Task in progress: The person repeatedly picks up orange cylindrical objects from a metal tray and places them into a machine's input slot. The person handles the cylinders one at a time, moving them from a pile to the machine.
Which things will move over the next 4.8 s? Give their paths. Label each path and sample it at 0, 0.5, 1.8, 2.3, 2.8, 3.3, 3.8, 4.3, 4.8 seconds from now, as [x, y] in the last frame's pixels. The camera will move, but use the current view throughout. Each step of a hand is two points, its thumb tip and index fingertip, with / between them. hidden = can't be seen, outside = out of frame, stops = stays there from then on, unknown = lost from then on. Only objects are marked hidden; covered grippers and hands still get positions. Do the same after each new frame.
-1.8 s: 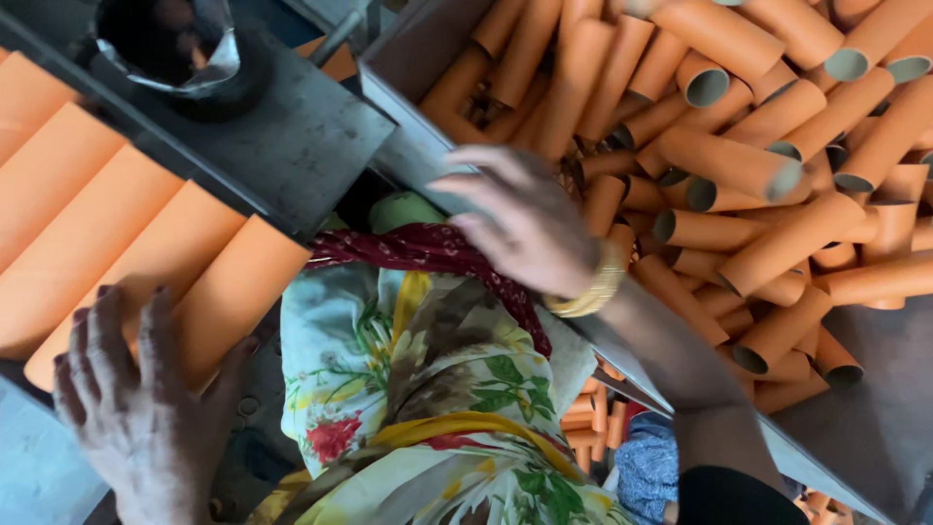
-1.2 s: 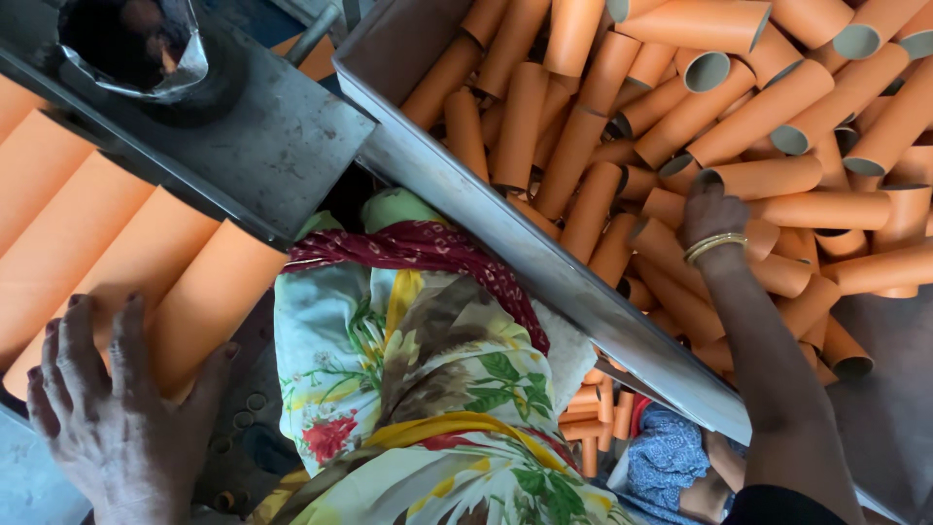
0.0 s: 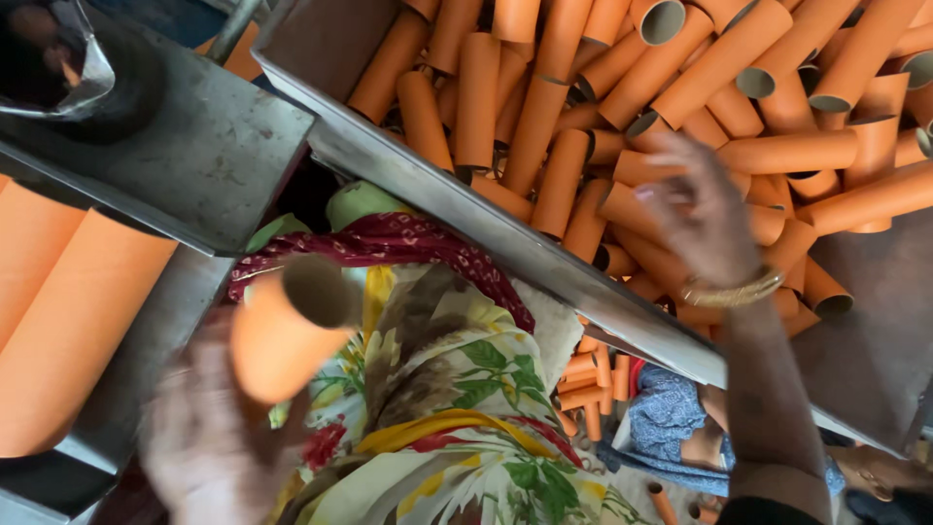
orange cardboard tube: [292, 328] [104, 329] [49, 435] [13, 369] stops
orange cardboard tube: [671, 172] [659, 176] [349, 396] [297, 460] [245, 391] [107, 364] [51, 338] outside outside
orange cardboard tube: hidden hidden hidden hidden [672, 193] [663, 191] [633, 190] [405, 397] [77, 352]
orange cardboard tube: hidden hidden hidden hidden hidden [731, 116] [731, 116] [731, 116] [731, 95]
left hand: [301, 374]/[214, 322] [132, 392]/[46, 372] [165, 401]/[59, 368] [383, 476]/[331, 371] [279, 414]/[176, 371] [147, 394]/[70, 366] [166, 393]/[75, 364] [376, 404]/[317, 337] [114, 419]/[9, 403]
right hand: [643, 205]/[662, 154] [687, 198]/[695, 184] [419, 350]/[406, 333] [402, 419]/[382, 424] [506, 338]/[489, 322] [693, 179]/[717, 139] [669, 171]/[688, 137] [509, 383]/[490, 379] [656, 160]/[663, 122]

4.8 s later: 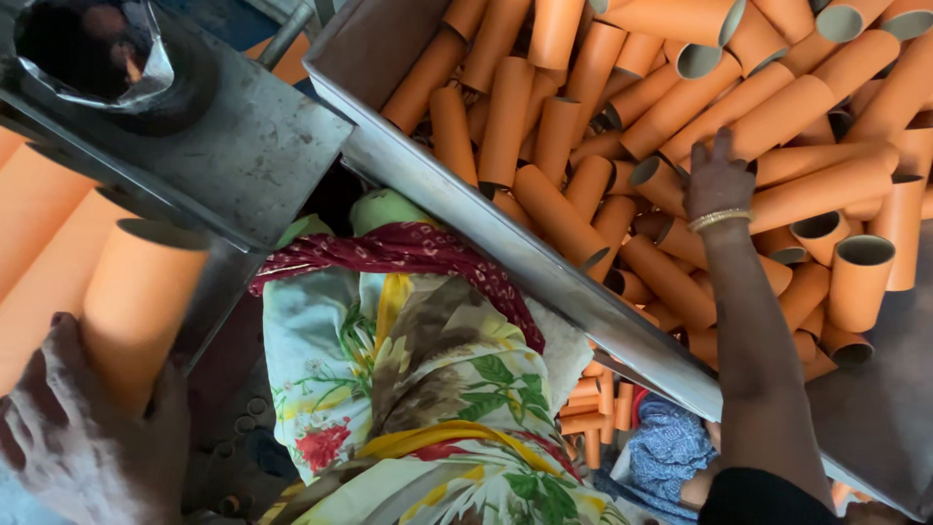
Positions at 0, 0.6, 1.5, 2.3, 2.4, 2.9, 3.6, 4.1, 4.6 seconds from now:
orange cardboard tube: [138, 306] [86, 245] [86, 245] [86, 245] [86, 245] hidden hidden hidden hidden
orange cardboard tube: [770, 122] [508, 284] [139, 289] [129, 320] [129, 320] [129, 320] [129, 320] hidden hidden
orange cardboard tube: hidden hidden [683, 162] [315, 321] [268, 323] [158, 297] [92, 237] stops
orange cardboard tube: hidden hidden hidden hidden hidden [709, 230] [418, 350] [151, 314] [34, 240]
orange cardboard tube: hidden hidden hidden hidden hidden hidden hidden [715, 268] [718, 239]
left hand: [160, 374]/[75, 346] [387, 374]/[344, 319] [153, 364]/[71, 342] [297, 370]/[239, 312] [269, 368]/[207, 315] [179, 381]/[105, 346] [371, 379]/[353, 319] [193, 378]/[119, 343] [267, 361]/[197, 313]
right hand: [688, 181]/[698, 145] [651, 290]/[614, 240] [682, 176]/[687, 152] [652, 224]/[651, 191] [687, 233]/[695, 197] [732, 261]/[767, 238] [581, 327]/[581, 261] [667, 301]/[681, 271] [718, 246]/[774, 214]

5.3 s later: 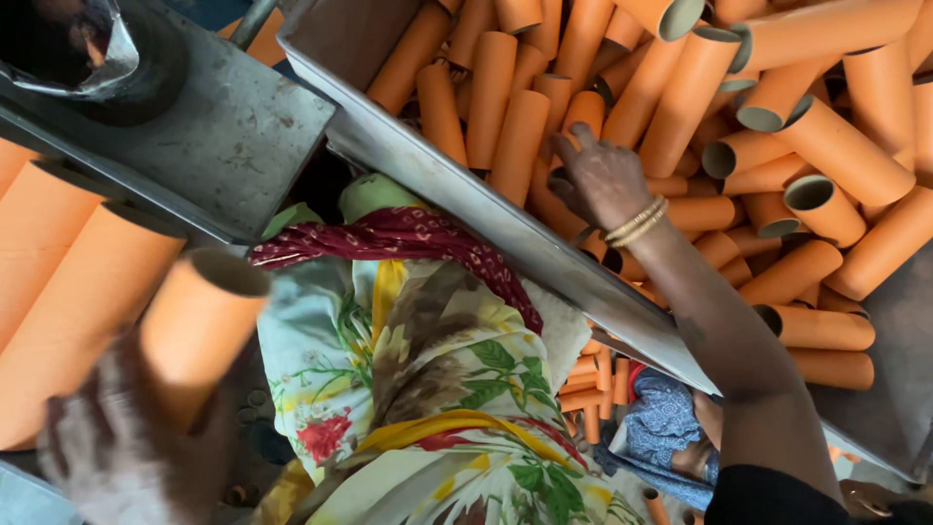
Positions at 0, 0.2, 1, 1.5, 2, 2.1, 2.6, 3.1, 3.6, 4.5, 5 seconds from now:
orange cardboard tube: [197, 335] [154, 321] [44, 289] [44, 289] [44, 289] [44, 289] [44, 289] [44, 289] [44, 289] hidden hidden
orange cardboard tube: [577, 134] [573, 135] [381, 332] [172, 322] [62, 343] outside stops
orange cardboard tube: hidden hidden hidden hidden [667, 200] [627, 153] [54, 507] [82, 433] outside outside outside
orange cardboard tube: hidden hidden hidden hidden [698, 143] [638, 78] [147, 266] outside outside [151, 344] [49, 391]
orange cardboard tube: hidden hidden hidden hidden hidden hidden hidden hidden hidden [634, 34] [593, 129]
left hand: [223, 380]/[131, 343] [170, 384]/[85, 360] [334, 372]/[290, 311] [187, 371]/[97, 353] [186, 360]/[80, 328] [237, 377]/[145, 345] [172, 425]/[97, 398] [174, 391]/[106, 351] [188, 400]/[111, 363] [186, 382]/[83, 334] [197, 383]/[92, 340]
right hand: [553, 182]/[555, 139] [583, 163]/[576, 137] [539, 204]/[518, 184] [617, 212]/[615, 204] [639, 131]/[640, 108] [609, 140]/[609, 113] [306, 227]/[308, 227] outside outside [613, 100]/[634, 40] [606, 124]/[587, 90]

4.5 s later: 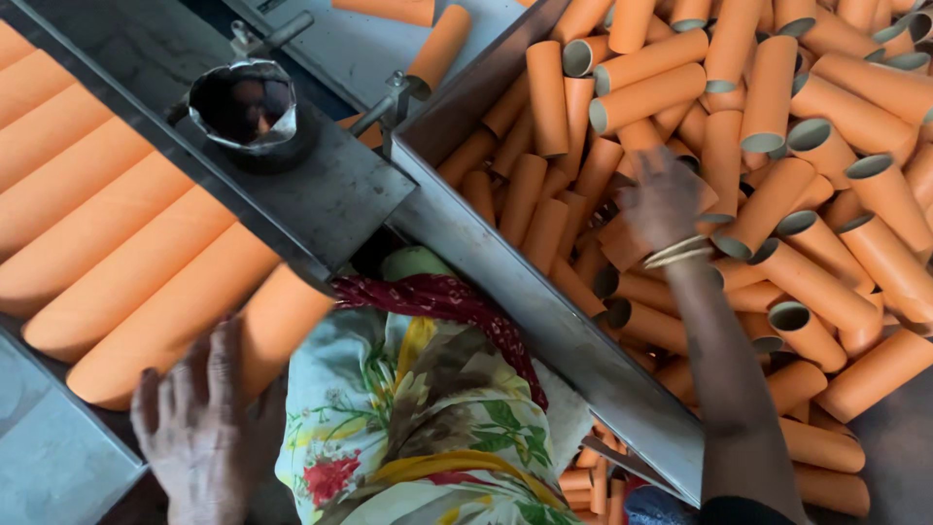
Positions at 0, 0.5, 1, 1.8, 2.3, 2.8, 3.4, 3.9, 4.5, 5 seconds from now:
orange cardboard tube: [277, 328] [224, 343] [99, 246] [99, 246] [99, 246] [99, 246] [99, 246] [99, 246] [99, 246] hidden
orange cardboard tube: [641, 146] [623, 199] [487, 328] [287, 326] [223, 288] [135, 277] stops
orange cardboard tube: hidden hidden [656, 145] [628, 148] [643, 171] [479, 400] [182, 291] stops
orange cardboard tube: hidden hidden hidden hidden [719, 135] [487, 311] [459, 290] [402, 317] [242, 320] [260, 311]
left hand: [277, 375]/[225, 316] [299, 369]/[244, 315] [437, 405]/[410, 326] [289, 373]/[224, 316] [254, 340]/[200, 288] [446, 388]/[452, 334] [266, 359]/[195, 300] [361, 403]/[321, 321] [246, 371]/[191, 317] [267, 368]/[213, 325]
right hand: [622, 192]/[638, 151] [624, 203]/[611, 178] [496, 396]/[489, 390] [632, 180]/[650, 140] [698, 166]/[692, 155] [566, 322]/[565, 294] [499, 348]/[490, 328] [507, 222]/[500, 213] [521, 237]/[538, 218] [566, 261]/[592, 231]

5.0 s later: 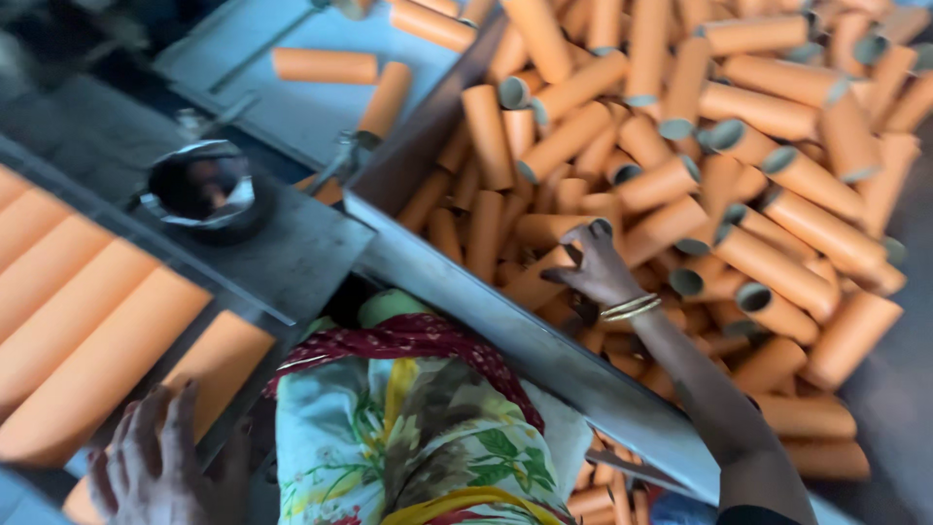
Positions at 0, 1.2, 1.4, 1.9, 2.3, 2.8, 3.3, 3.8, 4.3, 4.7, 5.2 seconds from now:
orange cardboard tube: [204, 379] [143, 344] [143, 344] [143, 344] [143, 344] [143, 344] [143, 344] [143, 344] [143, 344] hidden hidden
orange cardboard tube: [561, 230] [423, 349] [425, 373] [461, 375] [240, 371] [144, 354] [114, 337] [26, 349] stops
orange cardboard tube: [536, 280] [555, 302] [589, 291] [491, 249] [491, 249] [491, 249] [491, 249] hidden hidden hidden hidden
orange cardboard tube: hidden hidden hidden hidden hidden hidden [534, 218] [559, 263] [180, 356] [84, 340] [84, 340]
orange cardboard tube: hidden hidden hidden hidden hidden hidden [568, 195] [596, 197] [466, 330] [370, 422] [158, 359]
orange cardboard tube: hidden hidden hidden hidden hidden hidden hidden [531, 397] [451, 498] outside [500, 407]
left hand: [246, 423]/[188, 388] [525, 452]/[519, 380] [495, 412]/[506, 369] [451, 460]/[436, 414] [283, 410]/[192, 351] [179, 385]/[85, 327] [195, 367]/[122, 320] [412, 441]/[366, 376] [189, 403]/[135, 337] [387, 441]/[337, 351] [200, 398]/[115, 341]
right hand: [546, 274]/[568, 242] [464, 419]/[466, 402] [446, 402]/[438, 390] [509, 423]/[510, 421] [554, 232]/[553, 197] [547, 210]/[561, 170] [539, 232]/[548, 206] [606, 272]/[643, 239] [536, 367]/[563, 312] [495, 437]/[497, 382] [521, 388]/[527, 347]

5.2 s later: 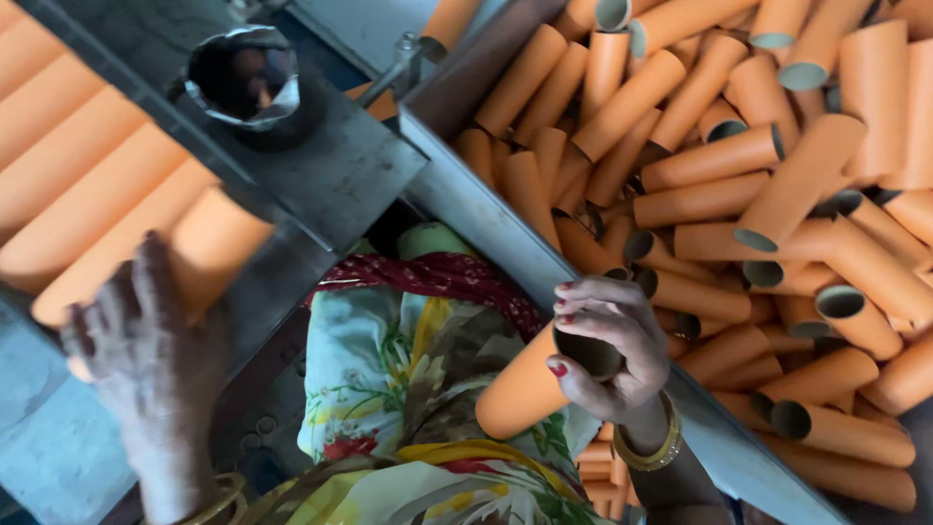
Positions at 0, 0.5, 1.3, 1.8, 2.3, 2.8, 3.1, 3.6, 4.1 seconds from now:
orange cardboard tube: [197, 262] [180, 248] [180, 248] [180, 248] hidden hidden hidden hidden hidden
orange cardboard tube: [542, 379] [512, 360] [180, 222] [180, 222] [180, 222] [180, 222] [180, 222] hidden hidden
orange cardboard tube: hidden hidden [749, 182] [386, 293] [210, 271] [219, 265] [167, 247] stops
orange cardboard tube: hidden hidden hidden hidden [699, 200] [691, 193] [776, 131] [395, 332] [181, 293]
orange cardboard tube: hidden hidden hidden hidden [723, 234] [709, 239] [762, 206] [471, 355] [481, 353]
left hand: [233, 308]/[159, 238] [476, 418]/[467, 316] [362, 338]/[324, 272] [349, 353]/[319, 279] [199, 331]/[154, 294] [217, 325]/[171, 290] [314, 330]/[273, 263] [382, 375]/[357, 288] [328, 345]/[278, 279]
right hand: [553, 360]/[567, 320] [538, 370]/[542, 318] [808, 233]/[806, 203] [656, 214]/[662, 187] [763, 200]/[795, 194] [722, 193]/[750, 186] [790, 201]/[810, 202] [488, 371]/[508, 350] [493, 351]/[510, 335]

